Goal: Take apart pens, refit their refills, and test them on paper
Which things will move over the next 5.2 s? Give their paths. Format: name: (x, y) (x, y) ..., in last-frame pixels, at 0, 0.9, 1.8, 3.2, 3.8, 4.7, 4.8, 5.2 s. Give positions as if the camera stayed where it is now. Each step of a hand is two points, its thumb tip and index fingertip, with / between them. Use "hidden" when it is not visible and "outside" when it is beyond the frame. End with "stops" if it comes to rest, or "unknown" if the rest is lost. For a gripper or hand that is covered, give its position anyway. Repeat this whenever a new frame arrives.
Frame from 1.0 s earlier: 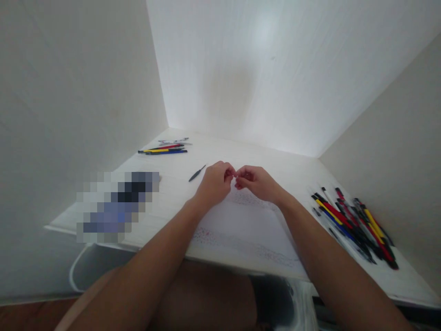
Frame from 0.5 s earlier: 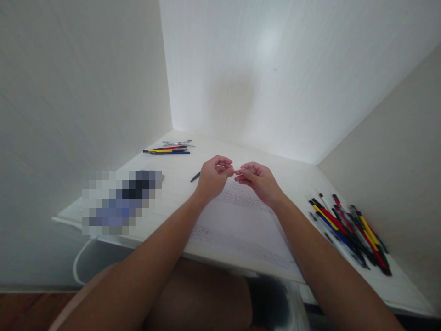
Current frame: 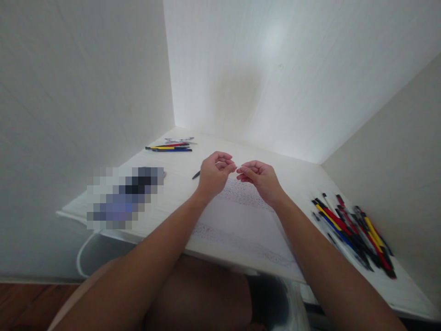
red pen barrel: (269, 183) (269, 183) (269, 183) (250, 176) (250, 176) (250, 175) (249, 176) (256, 164)
left hand: (234, 166)/(231, 160) (238, 167)/(236, 165) (239, 174)/(240, 177) stops
right hand: (241, 168)/(242, 169) (244, 168)/(243, 172) (261, 173)/(267, 171) (249, 177)/(243, 177) (247, 176)/(243, 178) (248, 176)/(243, 178) (248, 177)/(243, 179) (254, 162)/(254, 166)

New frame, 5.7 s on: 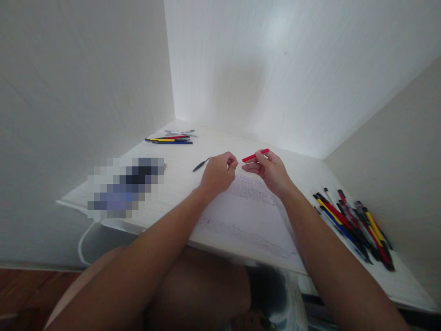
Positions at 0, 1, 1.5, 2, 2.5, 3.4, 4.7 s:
red pen barrel: (256, 155) (254, 156) (254, 155) (244, 162) (253, 157) (255, 158) (252, 163)
black pen grip with refill: (200, 165) (200, 165) (200, 165) (200, 165) (201, 164) (202, 163) (221, 160)
left hand: (235, 162)/(236, 165) (236, 161)/(237, 164) (234, 159)/(236, 163) (233, 154)/(235, 157) (223, 148)/(228, 145) (194, 168)/(199, 163) (213, 162)/(219, 162)
right hand: (255, 151)/(255, 156) (253, 153)/(254, 156) (253, 154)/(255, 157) (245, 164)/(245, 168) (249, 156)/(251, 159) (251, 157)/(254, 158) (250, 164)/(246, 164)

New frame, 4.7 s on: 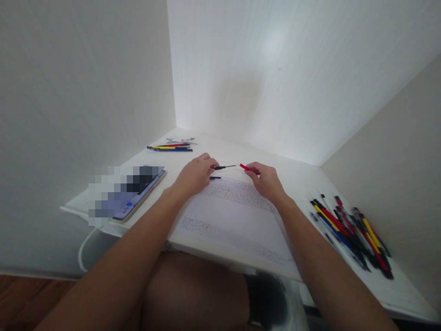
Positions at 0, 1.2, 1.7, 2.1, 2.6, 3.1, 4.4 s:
red pen barrel: (249, 170) (239, 175) (237, 175) (232, 176) (232, 182) (230, 181) (234, 183)
left hand: (212, 169)/(218, 169) (220, 158)/(213, 170) (219, 160)/(212, 171) (220, 157)/(215, 161) (220, 157)/(216, 147) (226, 156)/(223, 159) (226, 158)/(230, 162)
right hand: (248, 171)/(243, 170) (237, 176)/(236, 177) (237, 176)/(236, 179) (234, 176)/(230, 180) (229, 177)/(229, 187) stops

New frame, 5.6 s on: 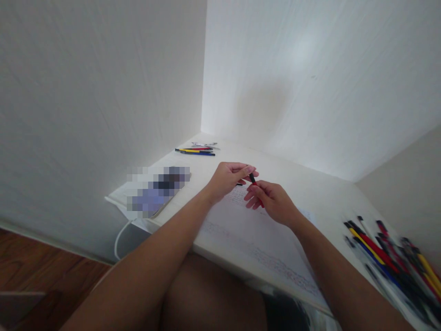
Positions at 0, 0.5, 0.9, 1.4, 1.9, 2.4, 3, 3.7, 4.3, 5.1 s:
red pen barrel: (258, 195) (256, 204) (286, 190) (291, 187) (312, 217) (315, 205) (300, 217) stops
black pen grip with refill: (252, 177) (251, 182) (279, 166) (282, 169) (286, 199) (282, 199) (267, 211) stops
left hand: (255, 168)/(257, 173) (255, 171)/(260, 179) (255, 177)/(252, 179) (254, 199)/(252, 198) (250, 230)/(256, 202) (244, 225)/(251, 196) stops
right hand: (251, 186)/(249, 198) (252, 192)/(248, 206) (272, 179)/(266, 165) (284, 174)/(279, 165) (291, 199)/(284, 200) (285, 194)/(283, 195) (267, 209)/(270, 216) stops

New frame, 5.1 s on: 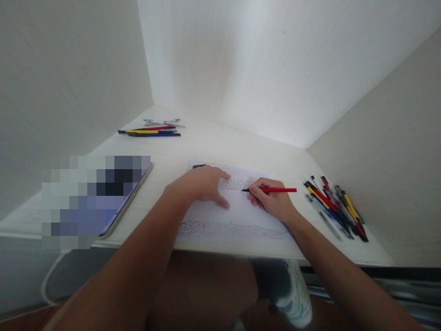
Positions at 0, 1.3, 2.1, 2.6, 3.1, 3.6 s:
red pen barrel: (278, 190) (295, 175) (237, 161) (237, 165) stops
black pen grip with refill: (247, 190) (262, 176) hidden hidden hidden hidden
black pen cap: (198, 166) (202, 166) (223, 163) (231, 162) (227, 159) (231, 166)
left hand: (226, 207)/(229, 177) (197, 166)/(200, 160) (216, 161)/(220, 163) (224, 160)/(224, 158) (223, 159)/(221, 157) (224, 163)/(223, 163)
right hand: (249, 187)/(251, 197) (269, 173)/(263, 176) (241, 165)/(240, 170) (241, 166)/(241, 173) stops

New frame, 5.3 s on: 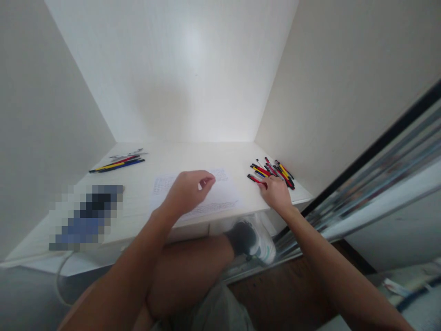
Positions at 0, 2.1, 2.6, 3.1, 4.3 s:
yellow pen: (109, 167) (107, 166) (155, 147) (189, 161) (190, 158)
right hand: (261, 184)/(262, 184) (123, 162)/(121, 165) (167, 150)/(168, 152) (192, 164)/(201, 169) (188, 153)/(192, 163)

